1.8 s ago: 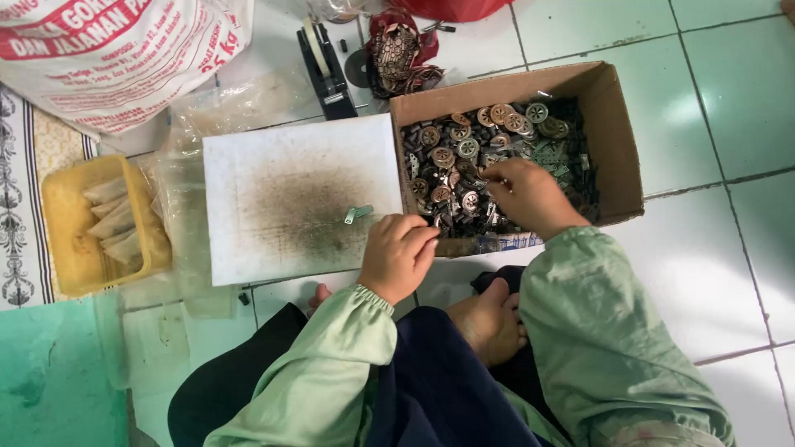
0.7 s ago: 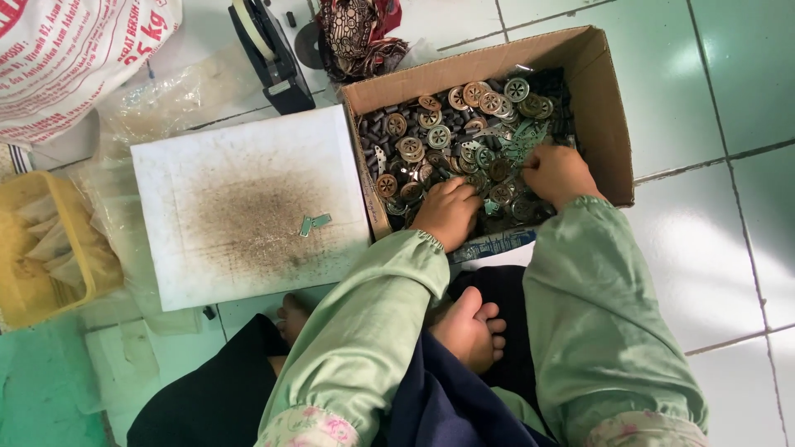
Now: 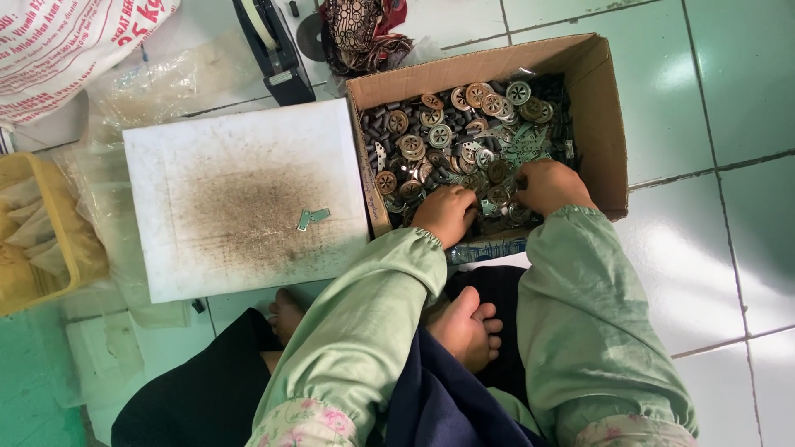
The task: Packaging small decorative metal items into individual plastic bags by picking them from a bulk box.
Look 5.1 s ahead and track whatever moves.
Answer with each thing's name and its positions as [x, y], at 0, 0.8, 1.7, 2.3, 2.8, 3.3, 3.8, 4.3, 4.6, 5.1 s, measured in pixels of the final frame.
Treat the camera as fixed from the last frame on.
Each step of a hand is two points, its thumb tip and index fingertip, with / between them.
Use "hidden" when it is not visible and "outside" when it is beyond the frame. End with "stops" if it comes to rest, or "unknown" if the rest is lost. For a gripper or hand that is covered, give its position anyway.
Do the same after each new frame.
small flat metal tag: hidden hidden [369, 219] [330, 206] [322, 215] [322, 215] hidden hidden hidden hidden
small flat metal tag: hidden hidden [373, 219] [326, 215] [332, 215] [339, 214] stops
left hand: [475, 208]/[471, 206] [464, 211]/[461, 208] [340, 241]/[343, 238] [305, 233]/[301, 219] [384, 244]/[382, 232] [431, 196]/[432, 191] [429, 194]/[436, 186] [429, 197]/[435, 188] [430, 196]/[436, 188] [444, 198]/[441, 198]
right hand: [521, 194]/[521, 181] [509, 178]/[507, 172] [381, 223]/[368, 215] [333, 222]/[327, 215] [396, 222]/[387, 207] [556, 167]/[549, 155] [505, 195]/[503, 186] [499, 195]/[502, 179] [500, 192]/[503, 182] [503, 189]/[509, 189]

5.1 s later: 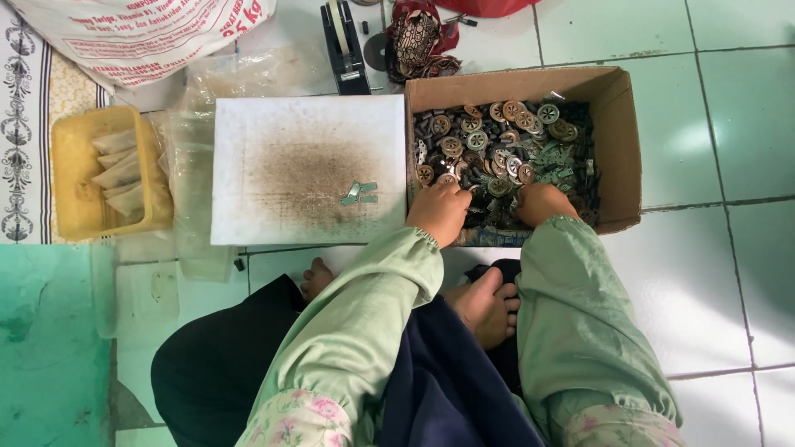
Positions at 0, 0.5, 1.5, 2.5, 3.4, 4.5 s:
small flat metal tag: hidden [394, 242] [345, 222] [362, 237] stops
small flat metal tag: hidden [487, 198] [367, 220] stops
left hand: [463, 205]/[460, 205] [392, 243]/[389, 243] [348, 230]/[346, 218] [489, 223]/[487, 211] [491, 221]/[482, 209] [336, 223]/[337, 213]
right hand: [519, 207]/[525, 208] [493, 207]/[495, 198] [374, 227]/[371, 212] [523, 201]/[524, 204] [527, 201]/[529, 212] [391, 213]/[380, 201]

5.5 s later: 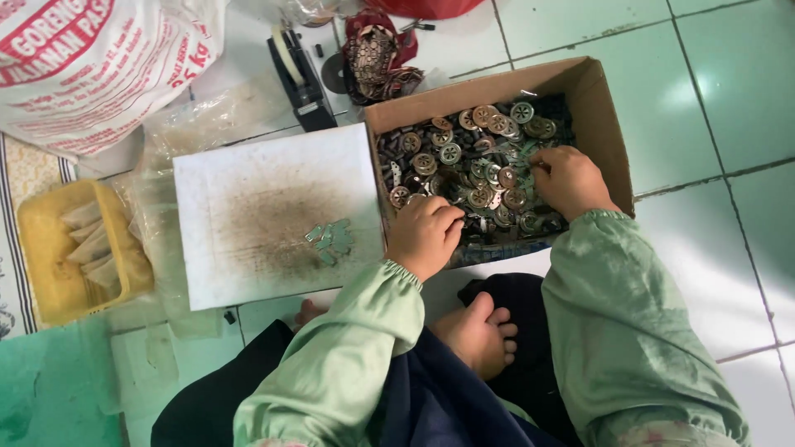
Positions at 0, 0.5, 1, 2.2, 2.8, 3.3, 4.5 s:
small flat metal tag: hidden hidden hidden [503, 183] [473, 202] [387, 301] [359, 267]
left hand: [460, 220]/[458, 215] [466, 217]/[477, 203] [456, 227]/[455, 215] [502, 191]/[497, 183] [478, 203]/[476, 203] [386, 308]/[381, 308] [352, 269]/[351, 280]
right hand: [541, 168]/[535, 159] [515, 196]/[518, 176] [504, 189]/[494, 175] [523, 180]/[516, 182] [522, 171]/[524, 174] [521, 182]/[526, 166] [425, 227]/[419, 219]

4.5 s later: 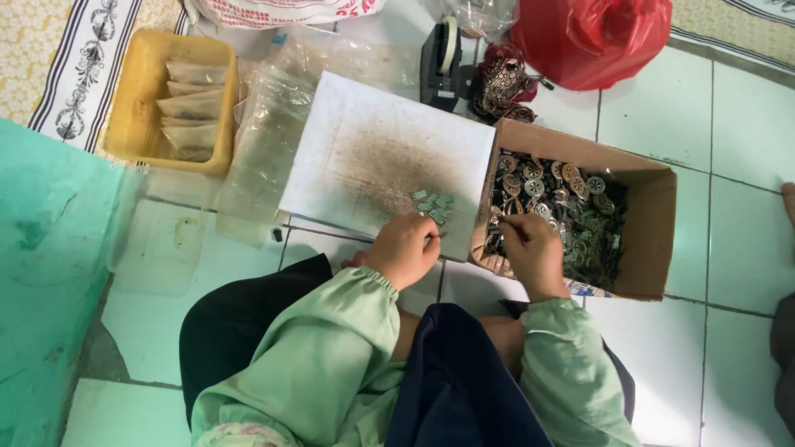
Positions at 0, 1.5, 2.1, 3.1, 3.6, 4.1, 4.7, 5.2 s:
small flat metal tag: hidden hidden hidden [456, 205] [439, 214] hidden hidden hidden
left hand: [434, 234]/[428, 243] [569, 250]/[567, 248] [563, 237]/[564, 237] [410, 210]/[413, 204] [419, 211]/[418, 206] [513, 255]/[517, 248] [576, 255]/[570, 252] [572, 249]/[566, 253]
right hand: [503, 229]/[503, 220] [584, 247]/[586, 239] [590, 242]/[585, 245] [465, 207]/[461, 199] [446, 220]/[442, 208] [547, 245]/[540, 232] [598, 272]/[598, 264] [600, 263]/[602, 270]

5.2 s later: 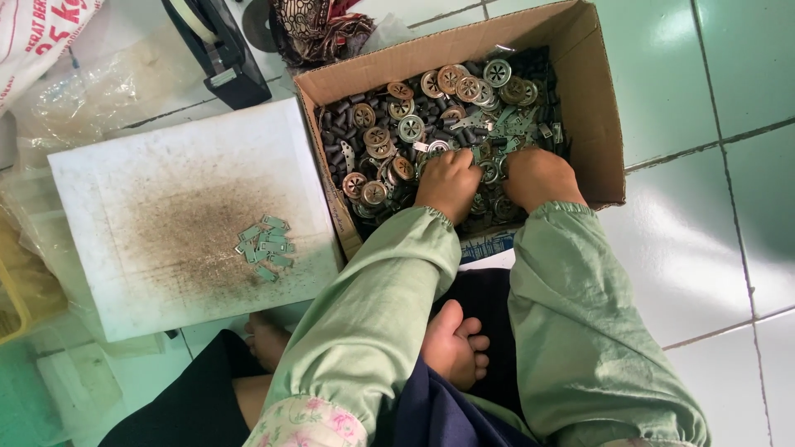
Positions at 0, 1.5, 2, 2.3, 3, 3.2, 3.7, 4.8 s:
left hand: [473, 171]/[468, 179] [249, 272]/[248, 264] [289, 296]/[288, 285] [442, 244]/[445, 237] [466, 203]/[464, 198] [461, 201]/[463, 198] [461, 204]/[466, 199] [477, 242]/[478, 236]
right hand: [512, 172]/[519, 178] [271, 260]/[254, 258] [299, 277]/[286, 272] [519, 191]/[514, 175] [518, 172]/[508, 168] [520, 171]/[506, 173] [527, 172]/[508, 171] [517, 198]/[516, 183]

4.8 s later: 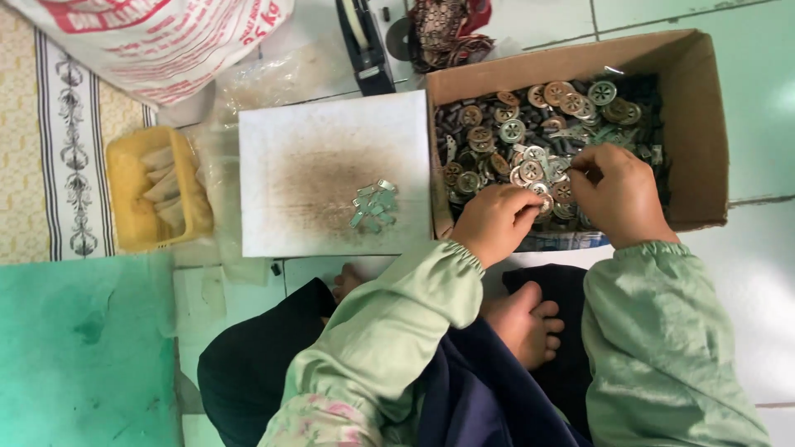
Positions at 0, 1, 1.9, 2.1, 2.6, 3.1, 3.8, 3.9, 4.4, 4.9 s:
small flat metal tag: [544, 202] [358, 227] hidden hidden hidden hidden hidden hidden hidden hidden
small flat metal tag: [565, 163] [379, 230] hidden hidden hidden hidden hidden hidden hidden hidden
left hand: [533, 211]/[536, 205] [354, 237]/[354, 225] [530, 228]/[532, 222] [527, 225]/[519, 224] [507, 222]/[512, 214] [514, 218]/[522, 214] [524, 223]/[531, 219] stops
right hand: [579, 179]/[580, 165] [382, 237]/[378, 225] [617, 187]/[617, 170] [595, 190]/[585, 177] [537, 214]/[545, 199] [608, 191]/[605, 178] [598, 200]/[607, 179] [596, 205]/[609, 185] [598, 208]/[613, 208] [606, 215]/[620, 216]

